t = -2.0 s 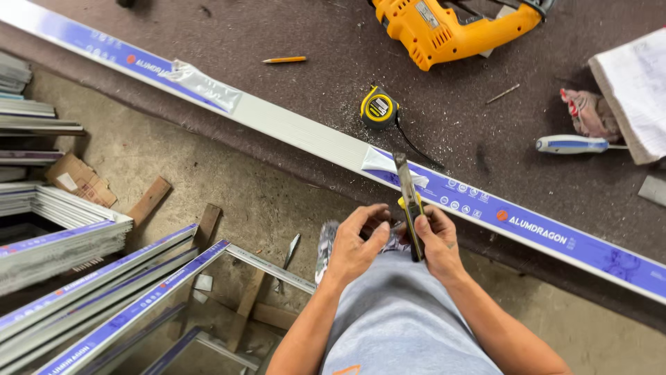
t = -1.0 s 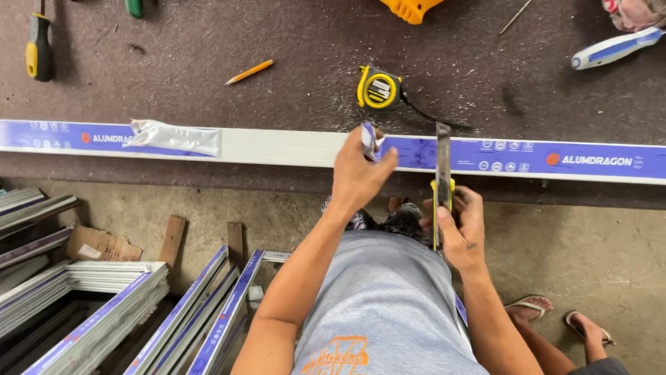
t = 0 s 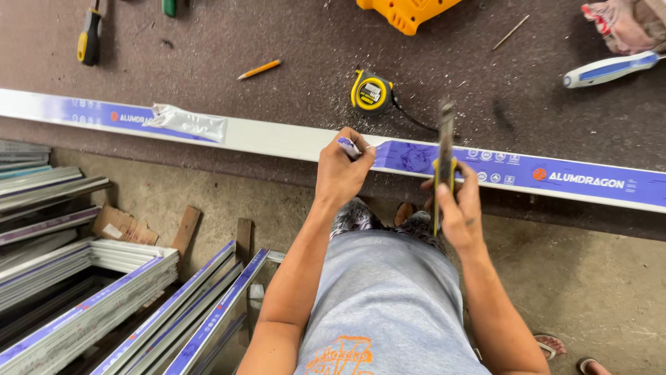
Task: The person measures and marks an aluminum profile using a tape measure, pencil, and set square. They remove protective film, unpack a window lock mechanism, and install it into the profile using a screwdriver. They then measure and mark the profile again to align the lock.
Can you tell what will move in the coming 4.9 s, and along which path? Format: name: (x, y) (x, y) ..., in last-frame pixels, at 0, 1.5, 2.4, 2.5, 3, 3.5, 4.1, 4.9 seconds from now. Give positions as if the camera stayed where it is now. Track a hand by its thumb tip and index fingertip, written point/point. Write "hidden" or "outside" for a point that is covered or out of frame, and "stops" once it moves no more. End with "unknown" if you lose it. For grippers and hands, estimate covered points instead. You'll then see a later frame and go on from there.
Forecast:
yellow and black utility knife: (443, 172) (402, 181) (427, 207) (424, 207) (311, 205) (189, 192) (191, 173) (200, 153)
strip of purple and white protective film: (351, 148) (384, 139) (263, 156) (239, 185) hidden hidden hidden hidden
strip of purple and white protective film: (188, 122) (188, 122) (188, 122) (188, 122) (188, 122) (181, 131) (178, 134) (180, 143)
left hand: (375, 147)/(365, 151) (390, 148)/(385, 148) (275, 150)/(275, 143) (244, 186)/(242, 171) (171, 185)/(161, 168) (152, 133)/(152, 117) (149, 128)/(156, 121) (145, 135)/(153, 128)
right hand: (439, 185)/(448, 161) (404, 206)/(414, 179) (425, 230)/(434, 201) (422, 229)/(431, 200) (310, 226)/(322, 197) (187, 215)/(197, 188) (189, 196)/(195, 173) (198, 175)/(205, 155)

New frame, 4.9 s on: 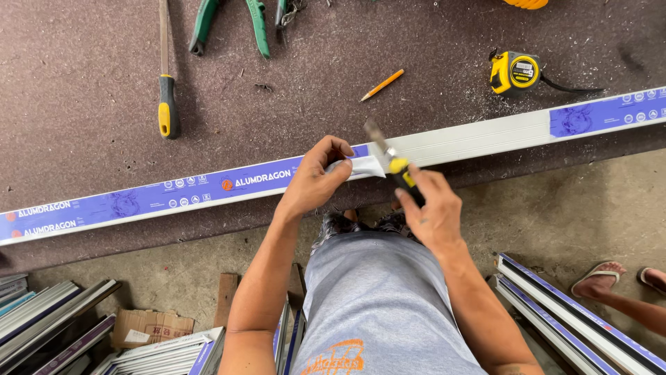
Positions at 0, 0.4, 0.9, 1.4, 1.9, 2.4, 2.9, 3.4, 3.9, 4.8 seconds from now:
yellow and black utility knife: (398, 167) (506, 188) (443, 139) (421, 51) (429, 29) stops
strip of purple and white protective film: (359, 167) (305, 246) hidden hidden hidden hidden hidden hidden hidden hidden
steel set square: hidden hidden hidden outside outside outside outside (397, 138) (432, 119) (460, 94)
short orange pencil: (383, 84) (383, 84) (383, 84) (383, 84) (383, 84) (383, 84) (383, 84) (383, 84) (523, 57) (452, 190)
left hand: (352, 162)/(351, 153) (295, 229)/(288, 232) (329, 213)/(327, 193) (347, 166)/(346, 157) (374, 134)/(368, 127) (445, 119)/(435, 104) (415, 104)/(412, 90) (426, 219)/(381, 164) (433, 201)/(420, 163) (441, 183)/(450, 125)
right hand: (399, 191)/(412, 165) (496, 209)/(514, 185) (448, 165)/(440, 142) (426, 51)/(418, 52) outside unknown

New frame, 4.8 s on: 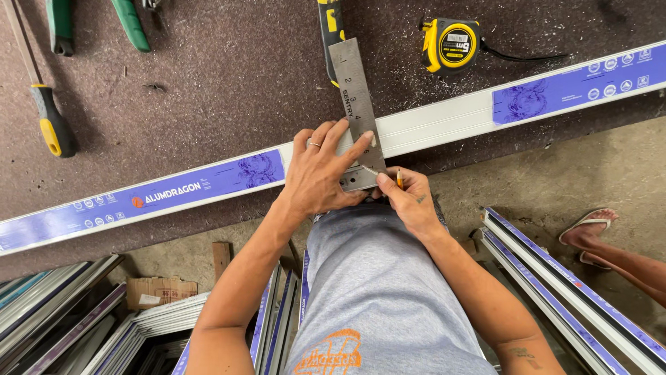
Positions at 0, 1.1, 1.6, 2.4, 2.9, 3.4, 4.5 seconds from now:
steel set square: (357, 117) (361, 110) (357, 109) (354, 111) (357, 112) (354, 112) (163, 95)
short orange pencil: (400, 180) (464, 179) (433, 167) (401, 162) (410, 169) (401, 163) (435, 127)
left hand: (365, 195)/(369, 134) (361, 196)/(371, 138) (361, 195)/(370, 136) (362, 196)/(369, 138) (362, 197)/(370, 138) (359, 200)/(369, 138) (245, 129)/(181, 106)
right hand: (381, 177)/(374, 178) (471, 183)/(451, 163) (427, 165)/(417, 147) (387, 157)/(390, 147) (398, 163)/(400, 154) (386, 157)/(389, 147) (379, 145)/(440, 107)

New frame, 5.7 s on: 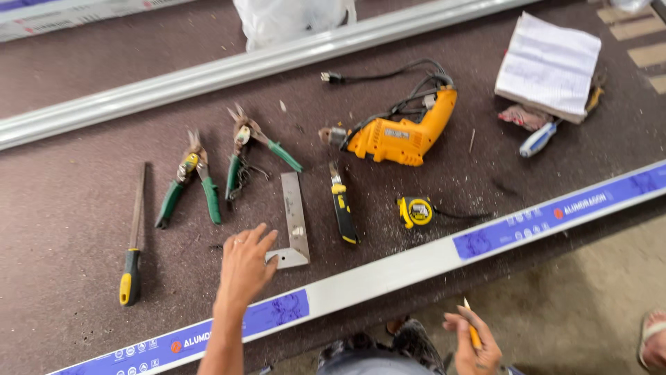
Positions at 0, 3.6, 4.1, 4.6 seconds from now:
left hand: (277, 257)/(277, 233) outside outside (262, 40)/(240, 22)

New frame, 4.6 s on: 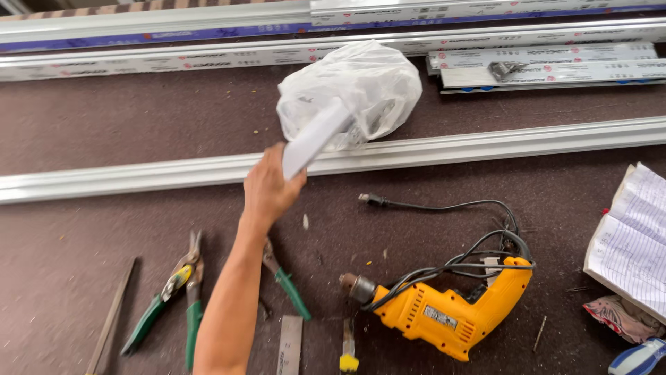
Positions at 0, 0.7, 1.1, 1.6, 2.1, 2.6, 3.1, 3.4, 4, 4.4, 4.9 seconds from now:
long white cardboard box: (315, 138) outside outside outside outside outside outside outside outside outside outside
left hand: (304, 171)/(283, 145) outside outside outside outside outside outside outside outside outside outside
right hand: (528, 352)/(547, 343) outside outside outside outside outside outside outside outside outside outside

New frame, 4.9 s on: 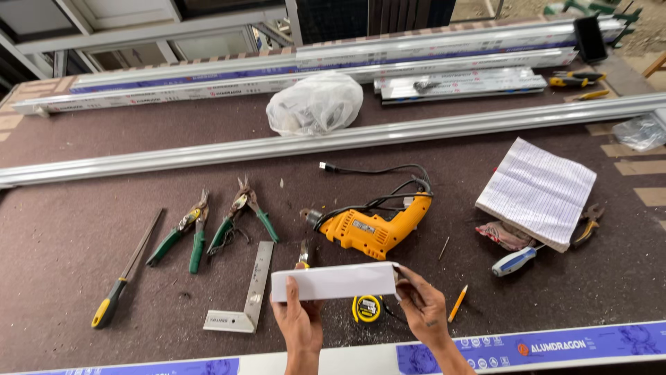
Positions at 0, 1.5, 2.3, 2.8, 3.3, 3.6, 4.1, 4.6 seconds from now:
long white cardboard box: (334, 281) (304, 231) (342, 249) (432, 196) (477, 196) stops
window lock in clear plastic wrapper: hidden (460, 266) (511, 275) (524, 273) (438, 273) (403, 272) (379, 281) (395, 281)
left hand: (289, 281)/(286, 277) (251, 220)/(262, 206) (319, 213)/(344, 206) (401, 189)/(396, 190) (412, 264)/(409, 255) (371, 273)/(371, 257) (343, 280)/(345, 269) (346, 282)/(341, 268)
right hand: (398, 294)/(400, 270) (497, 290)/(478, 277) (547, 307)/(526, 287) (556, 311)/(535, 295) (483, 305)/(481, 282) (455, 300)/(456, 272) (448, 274)/(447, 279) (444, 282)/(447, 272)

